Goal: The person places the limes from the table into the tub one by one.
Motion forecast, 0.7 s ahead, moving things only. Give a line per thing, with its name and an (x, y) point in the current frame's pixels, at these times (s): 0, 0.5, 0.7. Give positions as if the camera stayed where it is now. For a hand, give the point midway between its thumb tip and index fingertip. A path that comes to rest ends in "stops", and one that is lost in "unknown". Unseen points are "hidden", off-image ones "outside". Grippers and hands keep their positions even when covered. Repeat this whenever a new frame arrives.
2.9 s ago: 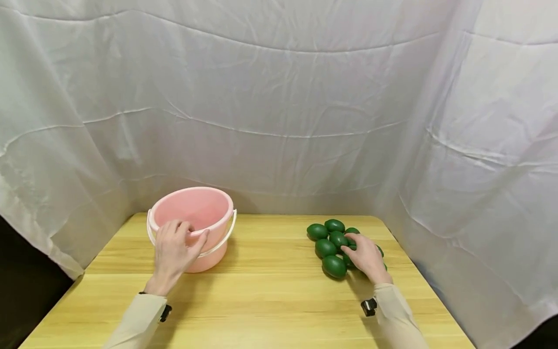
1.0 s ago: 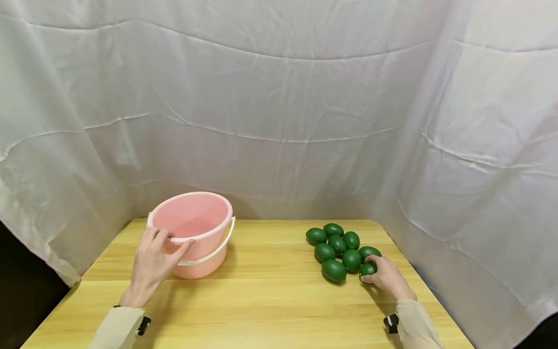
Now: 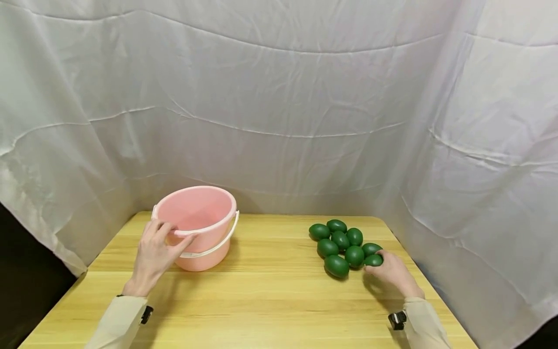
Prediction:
green lime: (374, 261) (364, 252) (359, 247)
right hand: (371, 261) (359, 249) (353, 242)

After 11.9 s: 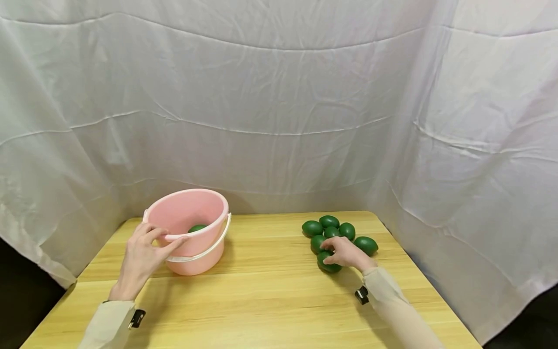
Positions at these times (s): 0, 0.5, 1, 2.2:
green lime: (329, 262) (328, 265) (326, 268) (317, 235)
right hand: (323, 255) (321, 261) (319, 267) (309, 234)

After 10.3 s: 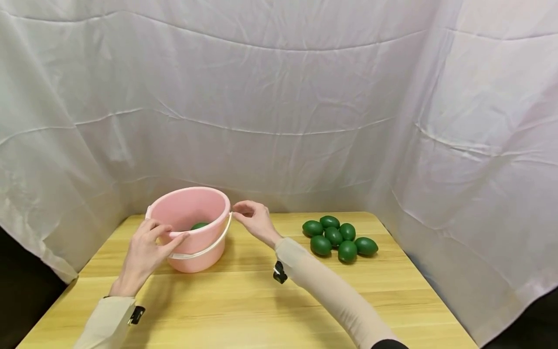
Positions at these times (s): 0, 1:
right hand: (235, 211) (265, 220)

